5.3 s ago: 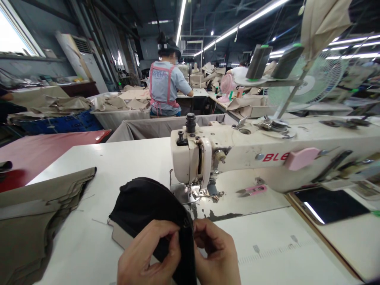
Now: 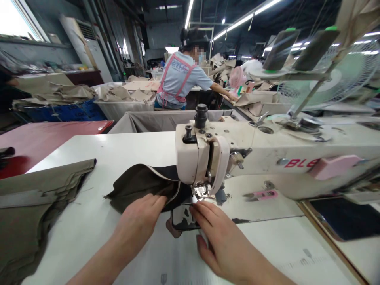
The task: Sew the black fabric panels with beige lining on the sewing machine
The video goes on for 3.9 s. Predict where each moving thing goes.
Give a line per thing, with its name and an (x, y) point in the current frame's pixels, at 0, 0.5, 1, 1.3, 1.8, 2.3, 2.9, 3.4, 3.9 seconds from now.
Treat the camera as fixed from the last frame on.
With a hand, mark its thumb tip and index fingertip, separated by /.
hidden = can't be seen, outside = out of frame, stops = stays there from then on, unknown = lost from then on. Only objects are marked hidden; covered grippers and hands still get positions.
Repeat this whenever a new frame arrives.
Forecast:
black fabric panel with beige lining: (151, 188) (115, 227) (159, 231) (160, 225) (149, 226) (148, 241) (148, 257) (149, 239) (156, 230)
left hand: (156, 207)/(162, 209) (81, 196)/(91, 175) (154, 248)/(172, 225) (158, 243)/(166, 237) (143, 240)/(146, 238) (119, 238)/(123, 235) (116, 269)/(128, 273) (186, 203)/(182, 203) (188, 187)/(191, 184)
right hand: (206, 241)/(190, 210) (142, 250)/(139, 259) (183, 239)/(165, 234) (173, 247)/(166, 244) (175, 250)/(170, 252) (180, 247)/(176, 234) (168, 241)/(161, 253) (187, 249)/(181, 231) (202, 246)/(189, 218)

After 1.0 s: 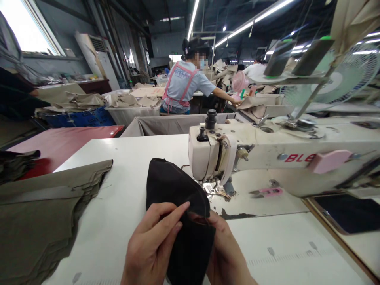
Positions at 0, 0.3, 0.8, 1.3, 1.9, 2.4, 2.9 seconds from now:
black fabric panel with beige lining: (178, 214) (177, 211) (169, 210) (169, 222) (171, 233) (165, 228) (170, 221)
left hand: (174, 228)/(188, 209) (176, 225)/(184, 218) (165, 221)/(168, 219) (146, 219)/(148, 217) (147, 241)/(155, 247) (195, 198)/(192, 198) (196, 184)/(199, 181)
right hand: (199, 217)/(183, 217) (189, 229)/(183, 226) (192, 230)/(188, 230) (196, 228)/(193, 215) (187, 219)/(181, 229) (199, 236)/(194, 221) (212, 235)/(199, 211)

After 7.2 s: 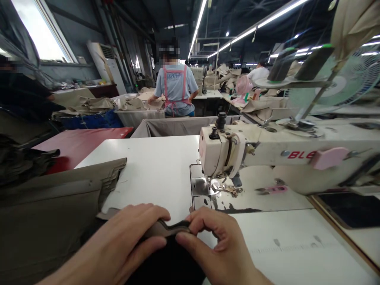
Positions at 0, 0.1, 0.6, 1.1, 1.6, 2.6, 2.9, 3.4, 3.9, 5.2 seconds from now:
black fabric panel with beige lining: (163, 257) (165, 255) (176, 248) (179, 248) (178, 240) (173, 248) (172, 247) (170, 253) (168, 259) (175, 221)
left hand: (163, 233)/(162, 230) (172, 226)/(168, 232) (192, 219)/(186, 231) (191, 217)/(182, 227) (191, 211)/(181, 221) (190, 214)/(182, 223) (187, 215)/(179, 226) unknown
right hand: (185, 241)/(198, 248) (185, 233)/(195, 240) (192, 226)/(197, 218) (196, 221)/(195, 222) (215, 224)/(211, 205) (208, 216)/(209, 215) (218, 219)/(215, 222) unknown

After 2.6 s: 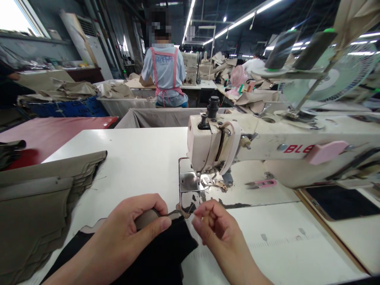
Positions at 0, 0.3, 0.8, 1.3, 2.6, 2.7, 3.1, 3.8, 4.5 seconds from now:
black fabric panel with beige lining: (148, 260) (148, 258) (146, 265) (143, 272) (158, 222) (162, 215) (164, 204) (156, 203) (158, 203)
right hand: (194, 217)/(195, 216) (204, 221)/(202, 224) unknown

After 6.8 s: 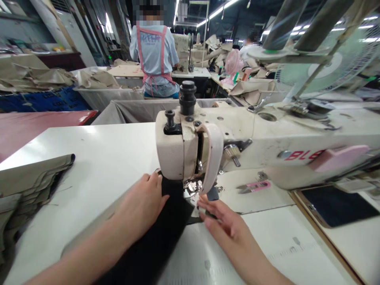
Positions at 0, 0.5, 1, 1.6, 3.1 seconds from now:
black fabric panel with beige lining: (145, 241) (157, 240) (166, 240) (164, 241) (145, 244)
left hand: (170, 192)/(169, 190) (184, 205)/(195, 195) (192, 199)/(191, 204) (186, 199)/(184, 201) outside/(171, 269)
right hand: (202, 221)/(193, 203) (198, 211)/(187, 206) (198, 206)/(192, 208) (191, 213)/(191, 201) outside

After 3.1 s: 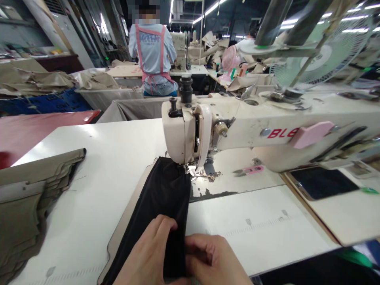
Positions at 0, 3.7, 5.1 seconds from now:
black fabric panel with beige lining: (154, 218) (143, 195) (140, 195)
left hand: (173, 270)/(177, 235) (165, 207)/(172, 190) (183, 179)/(183, 183)

